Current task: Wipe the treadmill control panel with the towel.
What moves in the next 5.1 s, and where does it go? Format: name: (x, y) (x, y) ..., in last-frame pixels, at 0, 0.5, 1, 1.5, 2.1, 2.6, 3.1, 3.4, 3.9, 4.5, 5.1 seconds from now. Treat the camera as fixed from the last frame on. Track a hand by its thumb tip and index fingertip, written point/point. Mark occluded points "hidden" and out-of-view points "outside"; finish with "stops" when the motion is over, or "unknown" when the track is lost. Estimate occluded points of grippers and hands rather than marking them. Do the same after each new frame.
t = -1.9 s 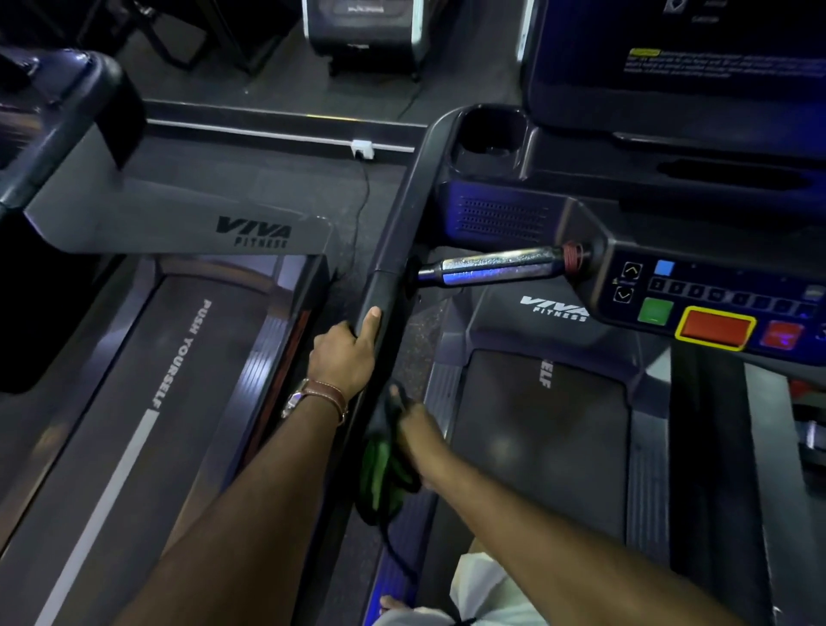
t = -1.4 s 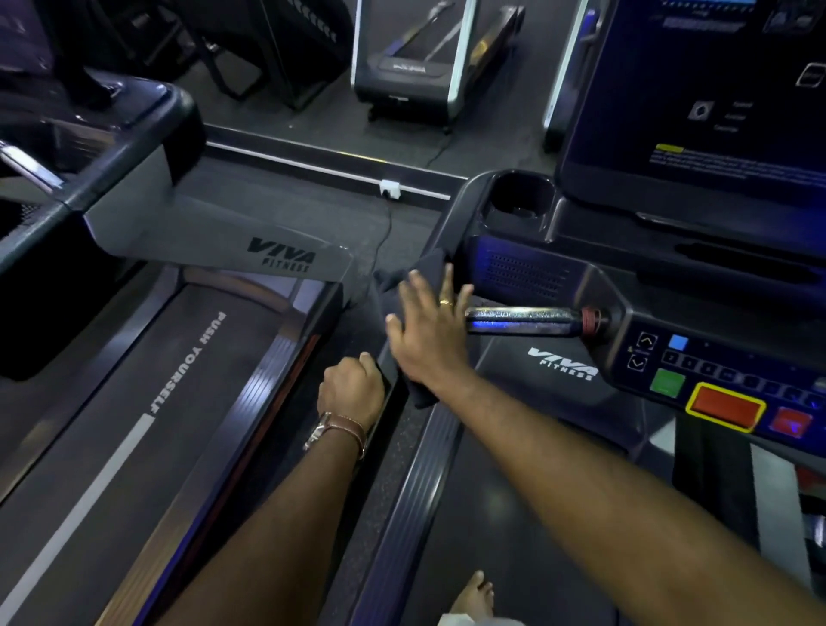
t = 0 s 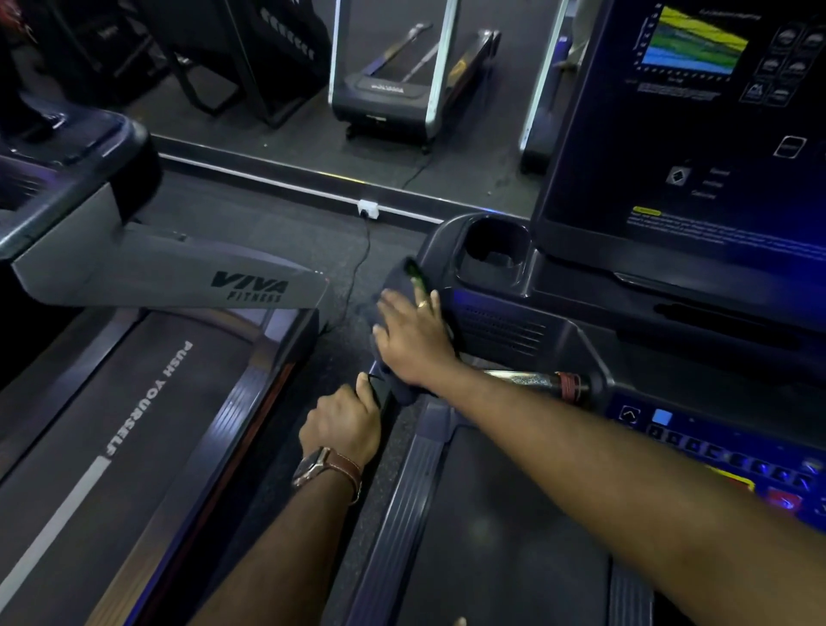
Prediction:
green and dark grey towel: (403, 310) (382, 353) (492, 371) (505, 363) (495, 409) (571, 370) (576, 365) (537, 370) (517, 396) (494, 384) (462, 380)
left hand: (363, 371)/(357, 400) (358, 377)/(349, 395) (420, 398)/(395, 413) (510, 399)/(495, 372) (485, 336)/(503, 341) (537, 398)/(485, 296) (492, 360)/(535, 339) (532, 331)/(515, 338) (489, 357)/(486, 315) (402, 404)/(417, 387) (394, 407)/(401, 370)
right hand: (383, 324)/(388, 299) (376, 284)/(393, 329) (536, 346)/(504, 346) (541, 486)/(514, 336) (499, 368)/(550, 309) (621, 283)/(585, 280) (669, 242)/(628, 241) (535, 420)/(527, 399) (529, 398)/(534, 321) (551, 384)/(555, 364) (493, 412)/(503, 371)

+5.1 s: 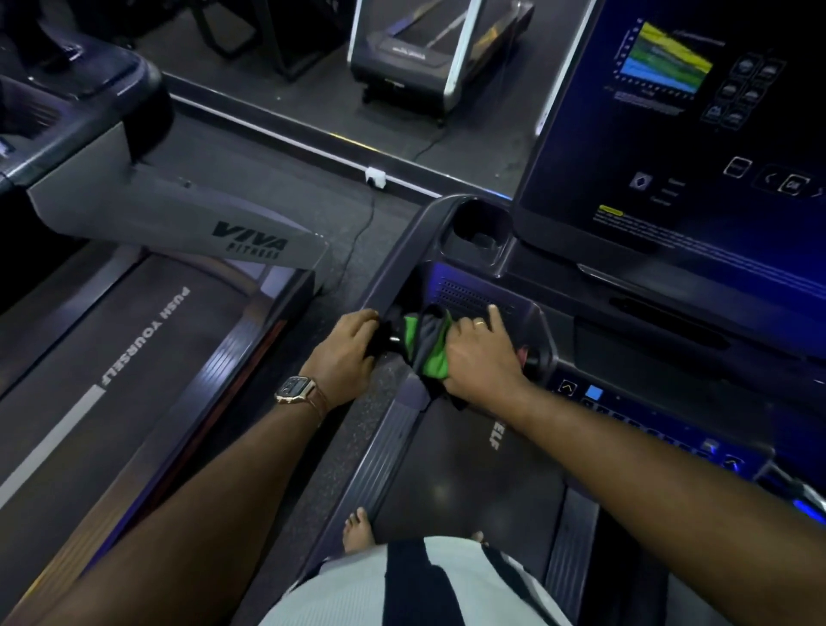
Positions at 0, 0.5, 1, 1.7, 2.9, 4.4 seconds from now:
green and dark grey towel: (430, 345) (430, 357) (415, 361) (419, 349) (476, 354) (494, 362)
left hand: (366, 360)/(376, 329) (368, 360)/(373, 316) (369, 361)/(375, 320) (369, 360)/(375, 320) (373, 375)/(389, 340) (376, 371)/(398, 340)
right hand: (453, 375)/(467, 341) (405, 350)/(434, 343) (392, 368)/(408, 340) (425, 375)/(435, 337) (507, 383)/(499, 346) (512, 385)/(509, 353)

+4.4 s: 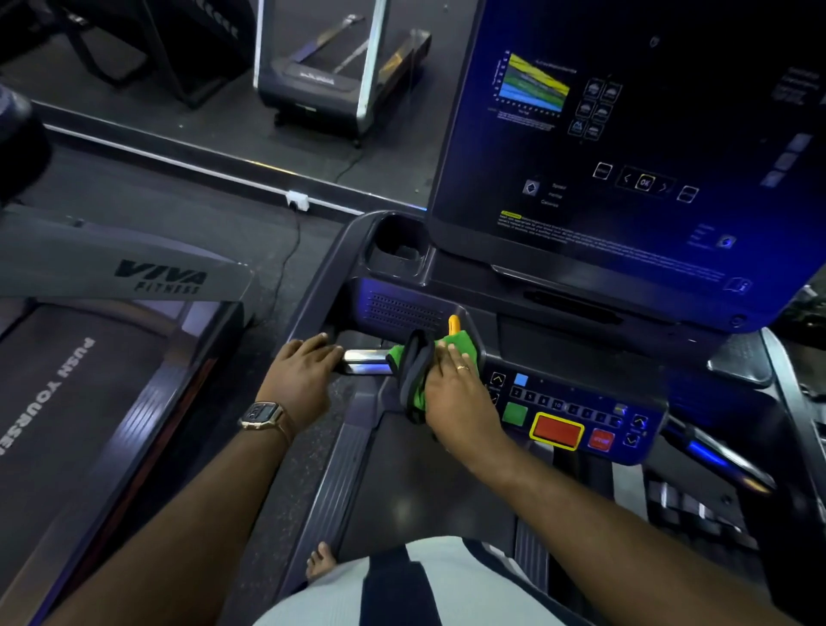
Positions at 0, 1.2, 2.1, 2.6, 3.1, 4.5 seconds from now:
green and dark grey towel: (429, 365) (406, 361) (403, 377) (429, 354) (438, 393) (421, 328)
left hand: (315, 393)/(334, 359) (372, 335)/(355, 328) (338, 298)/(333, 309) (440, 404)/(406, 341) (406, 389)/(406, 358) (412, 351)/(405, 289)
right hand: (448, 384)/(442, 355) (451, 341)/(430, 325) (492, 331)/(476, 322) (448, 359)/(464, 265) (498, 313)/(481, 274) (448, 291)/(447, 265)

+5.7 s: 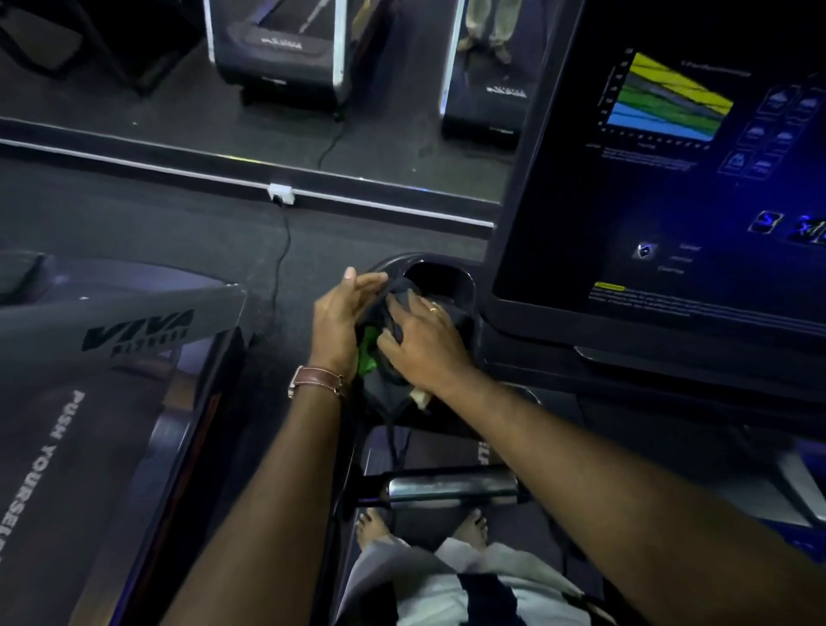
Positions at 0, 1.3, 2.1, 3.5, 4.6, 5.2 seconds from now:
green and dark grey towel: (387, 351) (417, 297) (424, 301) (442, 339) (441, 271) (416, 294)
left hand: (355, 272)/(385, 280) (334, 277)/(373, 280) (339, 277)/(363, 278) (337, 277)/(368, 279) (331, 281)/(363, 280) (323, 283)/(361, 281)
right hand: (395, 338)/(400, 313) (403, 296)/(430, 290) (370, 326)/(420, 304) (418, 270)/(409, 279) (424, 289)/(401, 302) (399, 279)/(456, 259)

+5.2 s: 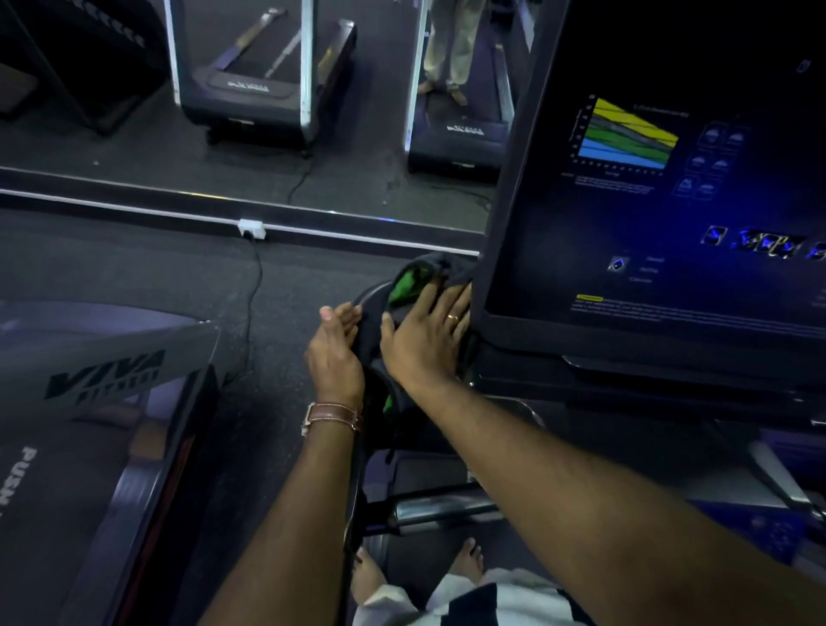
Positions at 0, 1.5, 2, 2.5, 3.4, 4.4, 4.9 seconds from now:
green and dark grey towel: (408, 316) hidden hidden (424, 394) (374, 378) (367, 487) (365, 459)
left hand: (321, 310)/(354, 307) (328, 305)/(354, 311) (337, 300)/(363, 305) (312, 310)/(349, 315) (252, 382)/(318, 380) (213, 491)/(295, 455) (232, 487)/(283, 465)

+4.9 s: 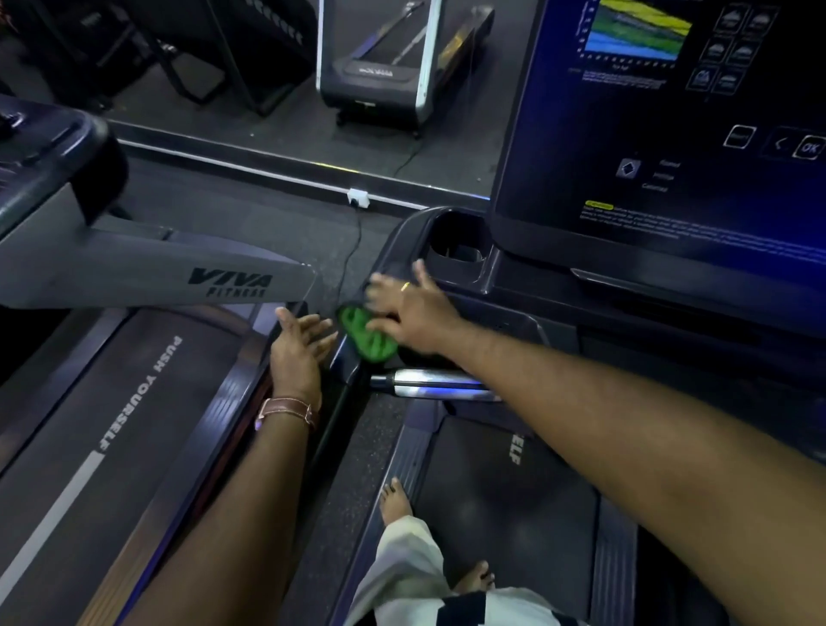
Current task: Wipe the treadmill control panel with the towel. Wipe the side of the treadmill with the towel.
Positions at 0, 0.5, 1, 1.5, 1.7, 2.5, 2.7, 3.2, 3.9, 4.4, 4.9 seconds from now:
green and dark grey towel: (381, 332) (360, 369) (369, 382) (464, 379) (416, 386) (379, 575) (381, 605) outside outside outside hidden
left hand: (277, 313)/(319, 321) (321, 314)/(337, 323) (352, 340)/(366, 330) (331, 384)/(340, 365) (344, 416)/(354, 396) (401, 616)/(377, 536) outside/(379, 603) (315, 588)/(371, 602) outside outside unknown
right hand: (369, 326)/(365, 310) (348, 354)/(373, 356) (382, 402)/(389, 368) (471, 387)/(459, 366) (397, 396)/(399, 367) (391, 521)/(383, 535) (385, 592)/outside outside/(450, 541) outside outside unknown

